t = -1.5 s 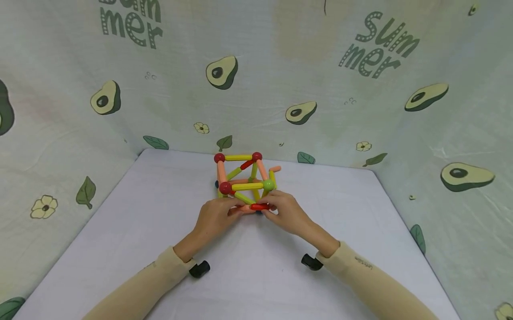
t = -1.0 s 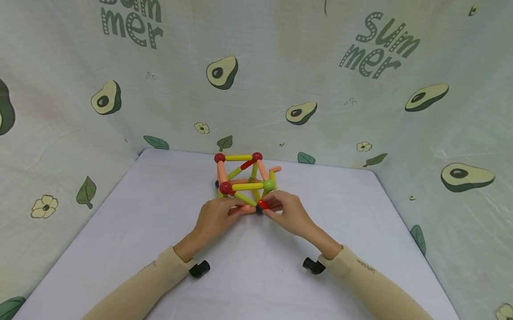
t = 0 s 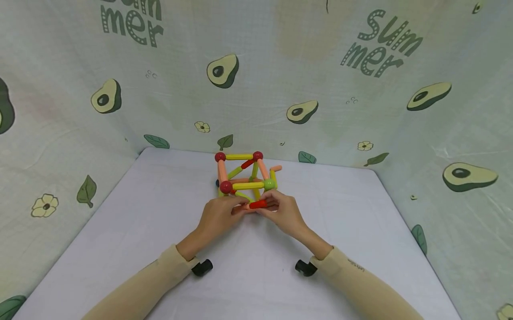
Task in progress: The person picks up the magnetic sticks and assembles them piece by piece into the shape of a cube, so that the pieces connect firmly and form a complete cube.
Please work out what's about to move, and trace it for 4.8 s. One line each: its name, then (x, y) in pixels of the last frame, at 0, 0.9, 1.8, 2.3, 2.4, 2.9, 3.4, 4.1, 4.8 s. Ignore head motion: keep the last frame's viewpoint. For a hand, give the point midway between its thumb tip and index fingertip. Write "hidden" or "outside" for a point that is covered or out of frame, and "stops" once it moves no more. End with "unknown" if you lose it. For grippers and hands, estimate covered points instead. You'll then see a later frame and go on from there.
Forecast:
magnetic stick-and-ball cube frame: (244, 182) (243, 183) (242, 184) (242, 185) (242, 185) (243, 185) (245, 187) (238, 192) (236, 193)
short red magnetic stick: (257, 204) (257, 198) (251, 195) (253, 195) (254, 195) (256, 194) (265, 189) (264, 185) (262, 186)
left hand: (249, 210) (251, 204) (245, 202) (230, 188) (228, 188) (220, 157) (221, 167) (213, 187) (211, 189)
right hand: (259, 208) (265, 191) (258, 191) (260, 190) (261, 189) (262, 189) (273, 181) (284, 170) (280, 172)

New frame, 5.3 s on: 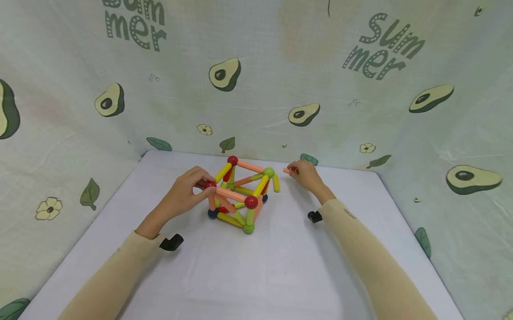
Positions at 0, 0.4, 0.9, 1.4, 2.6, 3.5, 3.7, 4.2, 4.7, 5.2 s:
short pink magnetic stick: (289, 172) (271, 166) (231, 183) (225, 183) stops
yellow magnetic stick: (276, 182) (276, 182) (276, 182) (276, 182) (276, 182) (277, 187) (279, 190) (287, 177) (264, 167) (243, 179)
right hand: (288, 171) (270, 167) (232, 186) (226, 185) (278, 166) (279, 190) (281, 193) (289, 179) (265, 170) (244, 181)

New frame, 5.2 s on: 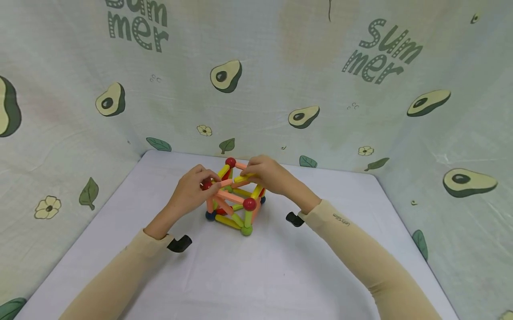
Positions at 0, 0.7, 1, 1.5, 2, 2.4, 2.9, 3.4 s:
yellow magnetic stick: (244, 179) (252, 168) (262, 167) (263, 170) (244, 178) stops
left hand: (219, 186) (219, 186) (219, 186) (219, 186) (219, 186) (226, 184) stops
right hand: (244, 182) (249, 172) (259, 171) (264, 173) (245, 181) (245, 182) (254, 176) (264, 178)

